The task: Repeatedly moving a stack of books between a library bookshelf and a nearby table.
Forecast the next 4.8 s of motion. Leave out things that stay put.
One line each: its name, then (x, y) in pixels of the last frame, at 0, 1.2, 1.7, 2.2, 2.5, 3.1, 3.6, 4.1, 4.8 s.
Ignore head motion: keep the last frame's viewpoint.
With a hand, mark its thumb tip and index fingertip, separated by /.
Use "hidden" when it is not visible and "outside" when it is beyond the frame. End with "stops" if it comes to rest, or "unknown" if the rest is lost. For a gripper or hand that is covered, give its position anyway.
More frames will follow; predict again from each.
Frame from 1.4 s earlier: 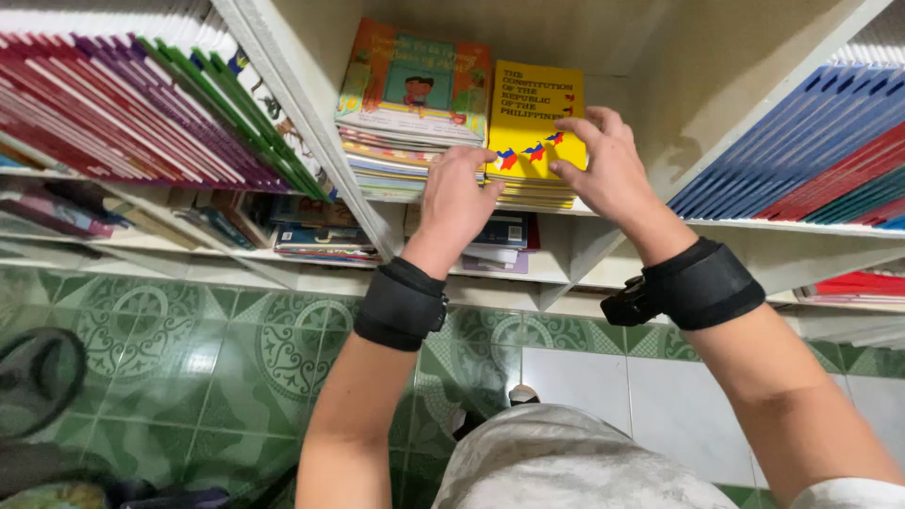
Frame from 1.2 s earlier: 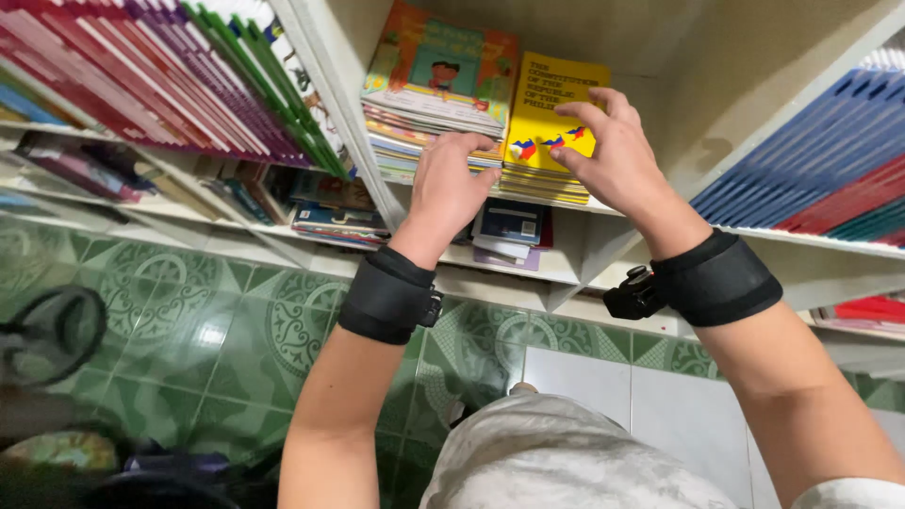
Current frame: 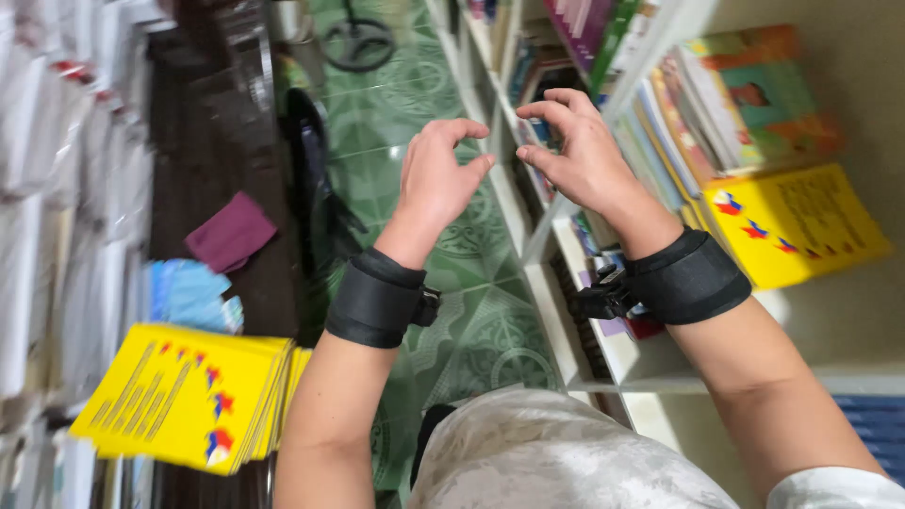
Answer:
yellow English constitution booklets: (181, 394) (181, 394) (189, 399) (201, 385) (194, 381) (206, 353) (234, 361) (254, 289) (402, 168)
left hand: (489, 159)/(480, 131) (194, 446)/(155, 438) (202, 432)/(160, 431) (174, 409)/(159, 414) (171, 415)/(130, 417) (141, 451)/(98, 437) (179, 441)/(147, 432) (230, 370)/(200, 356) (366, 229)/(357, 212)
right hand: (522, 154)/(523, 113) (219, 422)/(193, 398) (245, 413)/(214, 377) (248, 408)/(220, 372) (249, 409)/(220, 368) (237, 358)/(211, 331) (260, 363)/(252, 347) (304, 313)/(290, 291) (448, 205)/(442, 189)

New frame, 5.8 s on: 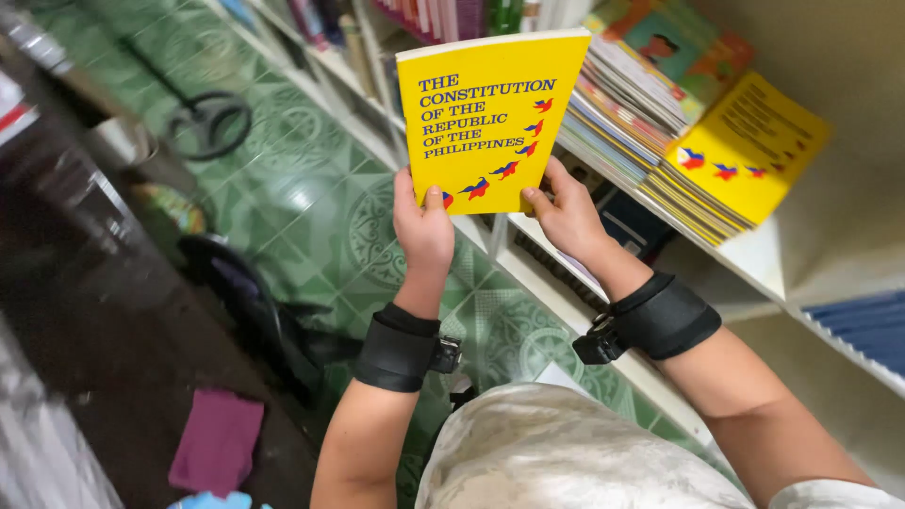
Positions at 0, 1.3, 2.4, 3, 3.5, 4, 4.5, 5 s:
yellow English constitution booklets: (484, 124) (762, 189) (744, 147) stops
left hand: (434, 185)/(425, 164) (674, 197)/(689, 168) (691, 151)/(695, 143) (687, 158)/(699, 136) (659, 161)/(668, 143) (575, 152)/(578, 133) (499, 158)/(499, 141) (469, 190)/(460, 171)
right hand: (526, 190)/(524, 163) (773, 245)/(773, 235) (750, 189)/(791, 181) (748, 185)/(814, 159) (692, 176)/(744, 135) (600, 165)/(636, 117) (523, 170)/(535, 122) (497, 195)/(491, 150)

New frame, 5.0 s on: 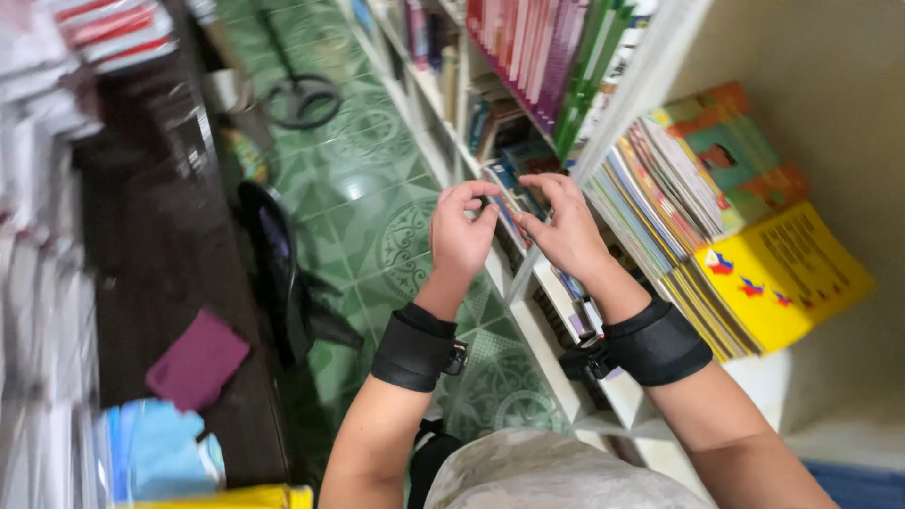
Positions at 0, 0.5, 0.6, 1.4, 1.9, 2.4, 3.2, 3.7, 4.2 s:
yellow Filipino constitution booklets: (212, 500) (212, 500) (212, 500) (212, 500) outside outside outside outside outside
left hand: (495, 206)/(492, 188) (409, 321)/(398, 304) (389, 348)/(375, 334) outside outside outside outside outside outside
right hand: (517, 219)/(525, 180) (431, 316)/(417, 285) (406, 343)/(390, 312) outside outside outside outside outside outside

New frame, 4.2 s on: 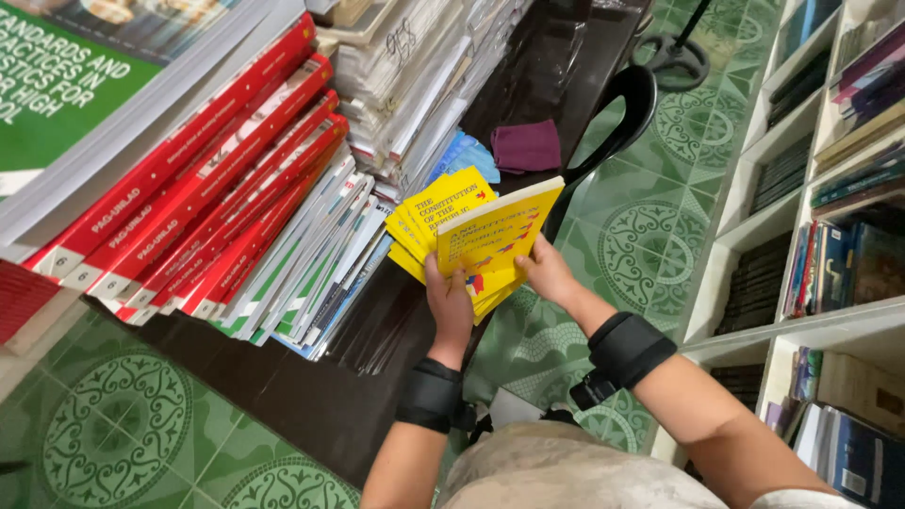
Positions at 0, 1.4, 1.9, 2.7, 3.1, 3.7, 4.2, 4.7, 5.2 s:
yellow Filipino constitution booklets: (493, 233) (738, 163) (845, 159) outside outside outside outside outside outside
left hand: (459, 266)/(448, 246) (716, 209)/(717, 194) (826, 194)/(825, 178) (894, 173)/outside outside outside outside outside outside
right hand: (515, 257)/(513, 229) (797, 217)/(807, 187) outside outside outside outside outside outside outside

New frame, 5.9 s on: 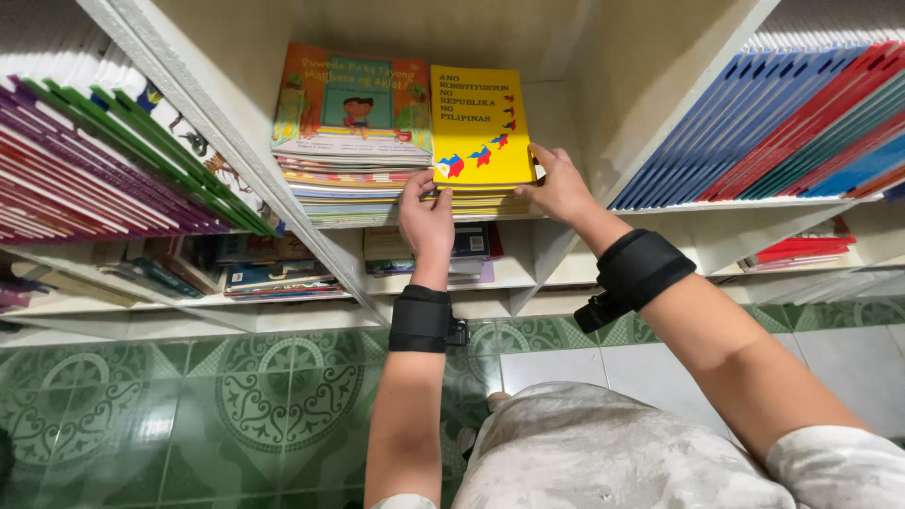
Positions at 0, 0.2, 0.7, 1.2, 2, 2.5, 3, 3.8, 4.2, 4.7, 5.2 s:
left hand: (449, 190)/(434, 174) (444, 200)/(425, 179) (370, 271)/(354, 259) (347, 394)/(326, 390) outside outside outside outside outside outside outside
right hand: (517, 193)/(531, 143) (518, 185)/(531, 136) (437, 232)/(423, 194) (389, 348)/(357, 330) outside outside outside outside outside outside outside

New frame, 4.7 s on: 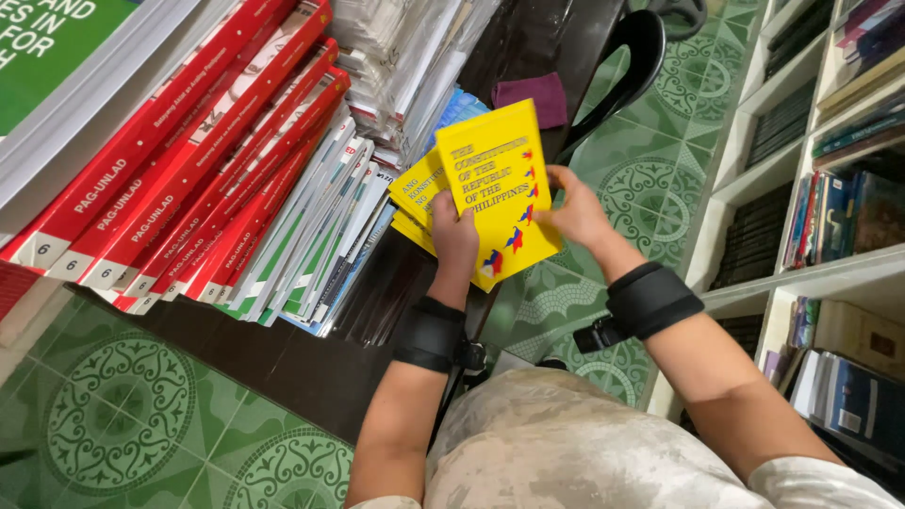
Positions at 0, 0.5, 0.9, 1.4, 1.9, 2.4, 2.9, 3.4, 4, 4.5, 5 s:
yellow English constitution booklets: (499, 189) (506, 170) (504, 170) (615, 108) (760, 79) (901, 88) outside outside outside outside outside
left hand: (470, 210)/(464, 193) (459, 202)/(446, 173) (465, 216)/(454, 197) (558, 161)/(552, 148) (698, 128)/(697, 102) (824, 127)/(823, 111) outside outside outside outside outside
right hand: (532, 213)/(545, 168) (535, 188)/(534, 156) (534, 200)/(532, 174) (645, 156)/(647, 131) (800, 130)/(810, 103) outside outside outside outside outside outside

